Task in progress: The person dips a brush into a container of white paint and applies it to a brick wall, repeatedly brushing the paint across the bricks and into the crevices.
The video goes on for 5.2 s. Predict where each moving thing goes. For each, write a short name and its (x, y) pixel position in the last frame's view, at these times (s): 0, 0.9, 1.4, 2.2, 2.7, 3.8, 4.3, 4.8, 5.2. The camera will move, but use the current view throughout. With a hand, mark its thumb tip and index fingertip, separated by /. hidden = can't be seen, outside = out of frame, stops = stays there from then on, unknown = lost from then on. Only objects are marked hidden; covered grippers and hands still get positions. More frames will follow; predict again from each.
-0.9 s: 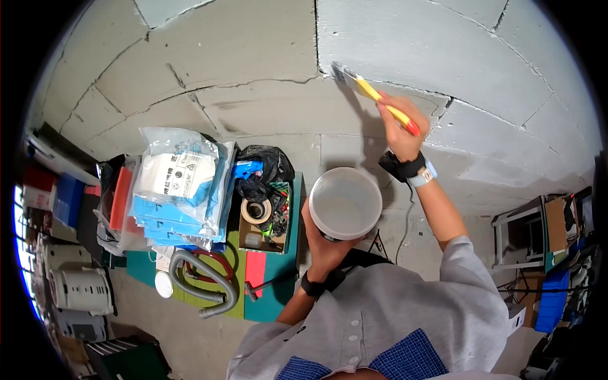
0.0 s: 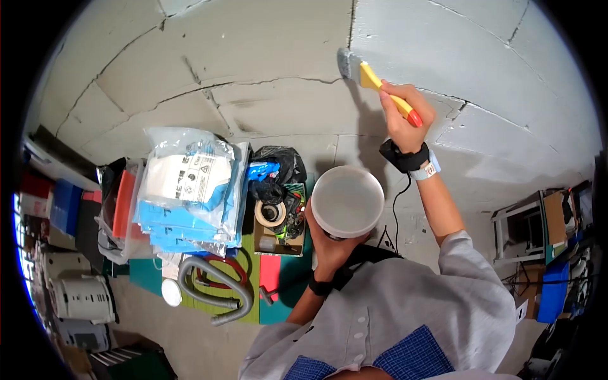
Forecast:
white paint container: (348, 202) (367, 200) (403, 202) (474, 197) (471, 198) (480, 301) (496, 330) (533, 306) (545, 300)
yellow-handled paintbrush: (374, 83) (427, 90) (536, 145) (539, 149) (561, 143) (525, 280) (537, 303) (547, 302) (561, 282)
left hand: (366, 229)/(317, 192) (380, 229)/(344, 185) (415, 228)/(382, 184) (484, 218)/(462, 188) (479, 219)/(461, 190) (483, 317)/(472, 295) (495, 343)/(490, 328) (530, 321)/(531, 301) (539, 310)/(548, 296)
right hand: (385, 90)/(386, 88) (433, 97)/(434, 94) (537, 149)/(538, 148) (533, 157)/(539, 150) (558, 149)/(562, 146) (524, 281)/(527, 277) (538, 302)/(540, 299) (547, 302)/(548, 300) (566, 288)/(564, 283)

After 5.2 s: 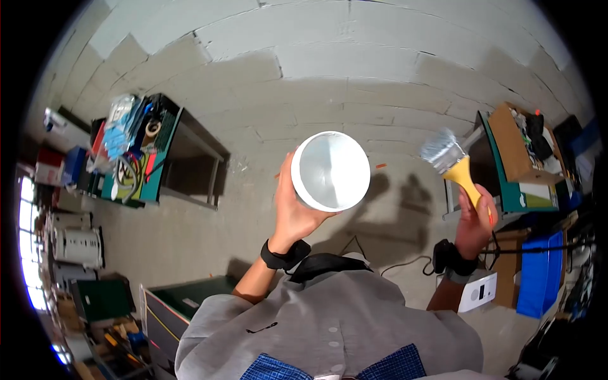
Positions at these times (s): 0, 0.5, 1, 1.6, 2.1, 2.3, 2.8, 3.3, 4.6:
white paint container: (331, 172) (341, 191) (360, 186) (362, 203) (319, 196) (278, 181) (224, 163) (214, 148) (247, 74)
yellow-handled paintbrush: (462, 175) (367, 193) (404, 189) (378, 193) (316, 202) (300, 177) (274, 128) (308, 91) (322, 62)
left hand: (340, 205)/(303, 147) (353, 215)/(309, 166) (370, 213)/(324, 162) (369, 221)/(342, 175) (329, 218)/(295, 172) (297, 208)/(252, 166) (240, 185)/(209, 151) (226, 166)/(199, 140) (255, 84)/(237, 71)
right hand: (488, 193)/(477, 181) (380, 197)/(379, 189) (423, 187)/(424, 184) (376, 186)/(381, 186) (320, 204)/(319, 199) (317, 160)/(315, 162) (295, 123)/(287, 123) (326, 89)/(318, 91) (332, 61)/(329, 62)

